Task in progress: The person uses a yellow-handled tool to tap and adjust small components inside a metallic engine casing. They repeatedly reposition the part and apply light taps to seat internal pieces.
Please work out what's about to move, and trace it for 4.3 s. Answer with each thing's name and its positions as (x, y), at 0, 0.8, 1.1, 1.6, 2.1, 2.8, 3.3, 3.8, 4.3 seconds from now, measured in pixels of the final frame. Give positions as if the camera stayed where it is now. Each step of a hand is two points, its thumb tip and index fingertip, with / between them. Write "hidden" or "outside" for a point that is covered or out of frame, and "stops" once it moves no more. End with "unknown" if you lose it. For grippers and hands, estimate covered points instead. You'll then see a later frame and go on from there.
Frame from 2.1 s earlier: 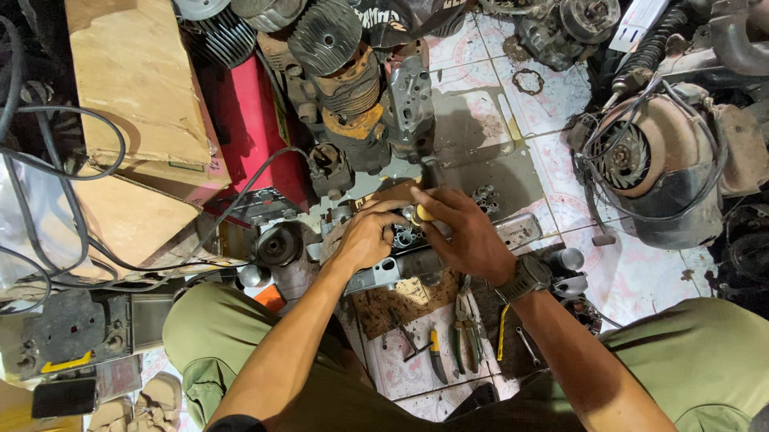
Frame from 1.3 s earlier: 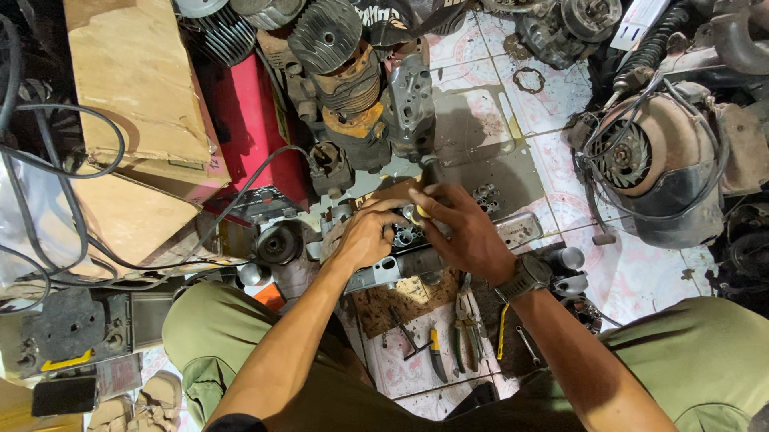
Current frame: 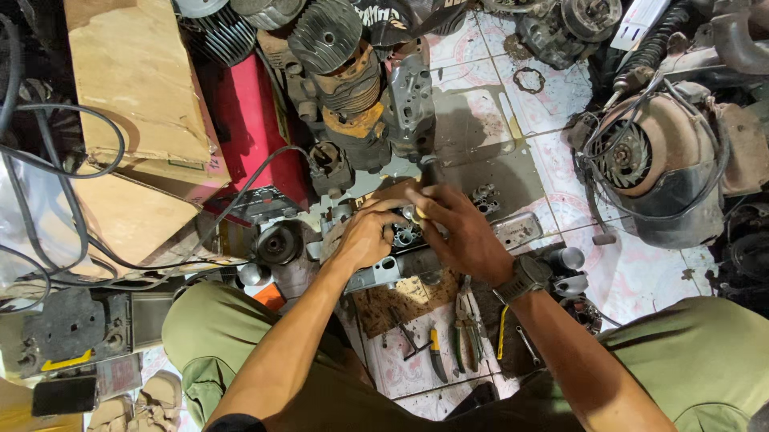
yellow-handled screwdriver: (421, 212) (418, 214) (421, 216) (420, 218) (419, 217) (420, 215) (422, 212) (453, 201) (555, 230)
silver metal socket: (408, 212) (408, 213) (407, 214) (407, 214) (406, 213) (406, 213) (408, 213) (421, 214) (469, 271)
left hand: (388, 233)/(404, 227) (388, 234)/(405, 226) (388, 232)/(405, 226) (389, 233)/(405, 226) (390, 234)/(406, 224) (405, 235)/(407, 226) (408, 233)/(407, 225) (415, 238)/(422, 226) (489, 272)/(493, 262)
right hand: (421, 218)/(406, 192) (424, 216)/(406, 189) (418, 220)/(405, 194) (416, 222)/(404, 195) (414, 223)/(402, 193) (417, 225)/(408, 190) (416, 226)/(411, 184) (444, 215)/(446, 167) (541, 251)/(566, 197)

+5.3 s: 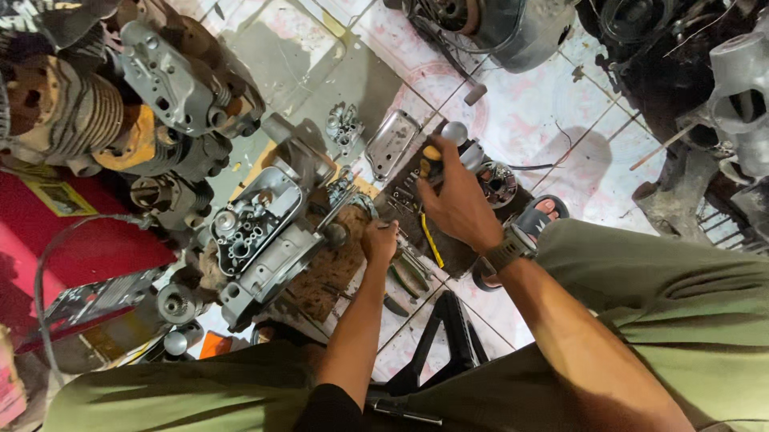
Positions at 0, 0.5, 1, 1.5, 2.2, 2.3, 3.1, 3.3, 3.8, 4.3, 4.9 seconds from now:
yellow-handled screwdriver: (429, 160) (402, 146) (267, 183) (232, 201) (211, 201) (204, 199) (187, 197) (186, 200) (171, 210) (181, 203) (171, 211)
silver metal socket: (384, 224) (346, 233) (289, 247) (196, 269) (235, 215) (227, 220) (218, 228) (216, 231) (213, 231) (223, 227) (223, 224)
left hand: (395, 223)/(392, 229) (395, 228)/(397, 227) (327, 291)/(334, 273) (205, 273)/(212, 258) (247, 226)/(227, 215) (236, 225)/(220, 216) (228, 224)/(218, 213) (225, 227)/(214, 216) (222, 227)/(213, 214) (246, 227)/(228, 210) (244, 223)/(223, 206)
right hand: (423, 181)/(431, 137) (397, 172)/(404, 124) (264, 213)/(264, 154) (224, 227)/(221, 172) (221, 221)/(192, 178) (215, 220)/(187, 173) (200, 216)/(171, 172) (198, 218)/(162, 178) (185, 227)/(146, 191) (188, 216)/(157, 179) (162, 225)/(151, 208)

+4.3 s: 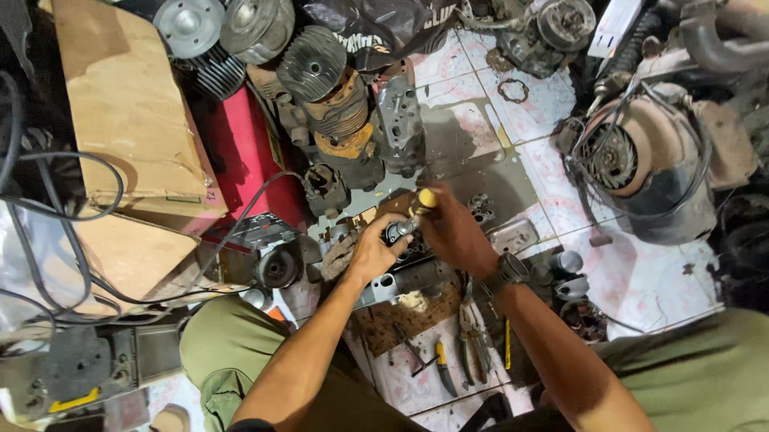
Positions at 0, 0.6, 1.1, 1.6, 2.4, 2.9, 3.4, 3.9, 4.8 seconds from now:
right hand: (419, 212)/(423, 179) (407, 209)/(405, 194) (413, 181)/(405, 207) (395, 194)/(394, 206) (399, 219)/(404, 198) (410, 219)/(399, 183) (412, 212)/(396, 188) (410, 222)/(401, 193) (415, 218)/(408, 186)

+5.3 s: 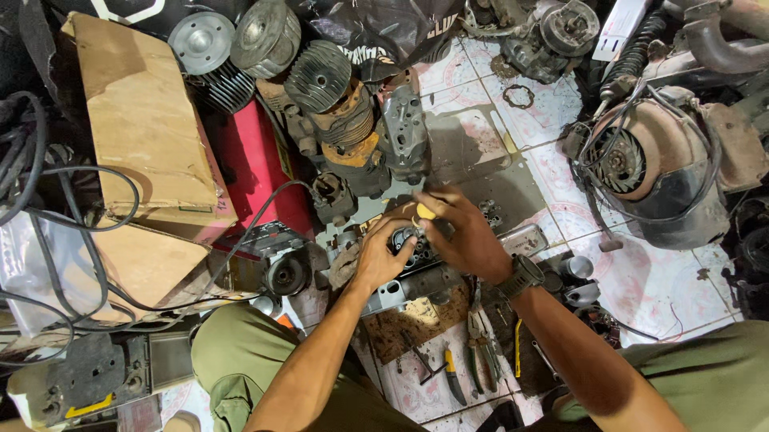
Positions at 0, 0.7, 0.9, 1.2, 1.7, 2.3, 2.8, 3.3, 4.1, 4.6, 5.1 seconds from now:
yellow-handled screwdriver: (424, 212) (419, 216) (426, 212) (439, 201) stops
right hand: (425, 221)/(414, 192) (418, 226)/(408, 190) (425, 226)/(417, 195) (440, 211)/(437, 173) (441, 209)/(442, 171) stops

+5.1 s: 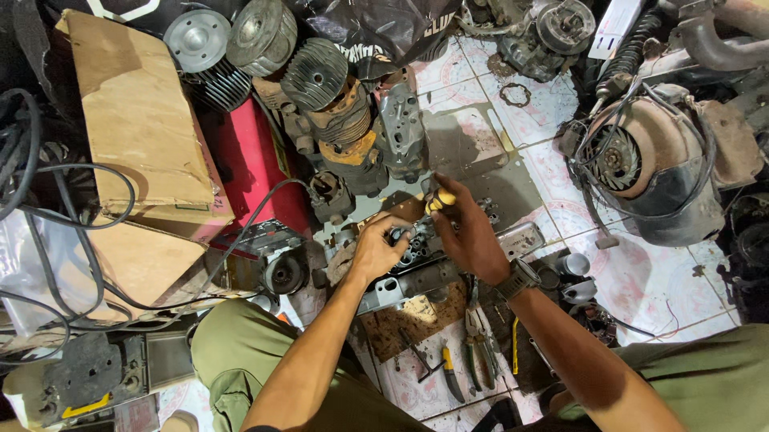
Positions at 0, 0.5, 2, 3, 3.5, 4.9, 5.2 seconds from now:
yellow-handled screwdriver: (440, 200) (439, 201) (439, 202) (440, 200) (439, 202) (629, 223) (700, 251)
silver metal socket: (396, 234) (397, 233) (398, 233) (400, 232) (406, 231) (527, 289) (499, 301)
left hand: (405, 237)/(411, 229) (410, 236)/(410, 227) (410, 235)/(412, 228) (412, 241)/(411, 226) (410, 243)/(410, 227) (524, 286)/(520, 280) (498, 301)/(493, 304)
right hand: (439, 212)/(440, 174) (438, 213)/(439, 175) (437, 212)/(438, 173) (435, 210)/(437, 173) (438, 213)/(439, 177) (612, 233)/(634, 201) (692, 254)/(719, 232)

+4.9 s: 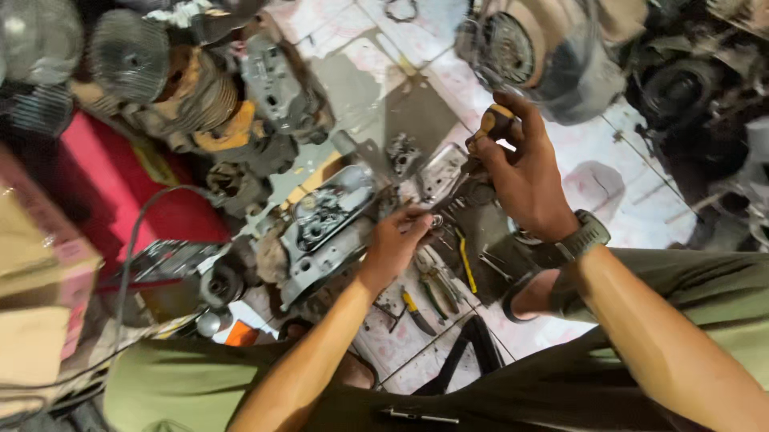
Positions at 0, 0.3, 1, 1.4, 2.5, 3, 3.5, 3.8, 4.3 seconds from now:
yellow-handled screwdriver: (495, 124) (574, 128) (558, 132) (520, 118) (392, 173) (403, 170) (492, 169) (542, 179) (551, 175)
left hand: (432, 219)/(432, 213) (435, 234)/(433, 238) (434, 235)/(430, 232) (420, 258)/(421, 263) (319, 215)/(307, 191) (314, 212)/(303, 194) (445, 243)/(442, 216) (436, 249)/(432, 227) (440, 236)/(438, 218)
right hand: (481, 140)/(495, 96) (566, 135)/(589, 102) (557, 138)/(577, 112) (507, 132)/(528, 99) (360, 178)/(369, 171) (370, 168)/(377, 163) (468, 159)/(472, 160) (522, 165)/(522, 169) (532, 165)/(536, 165)

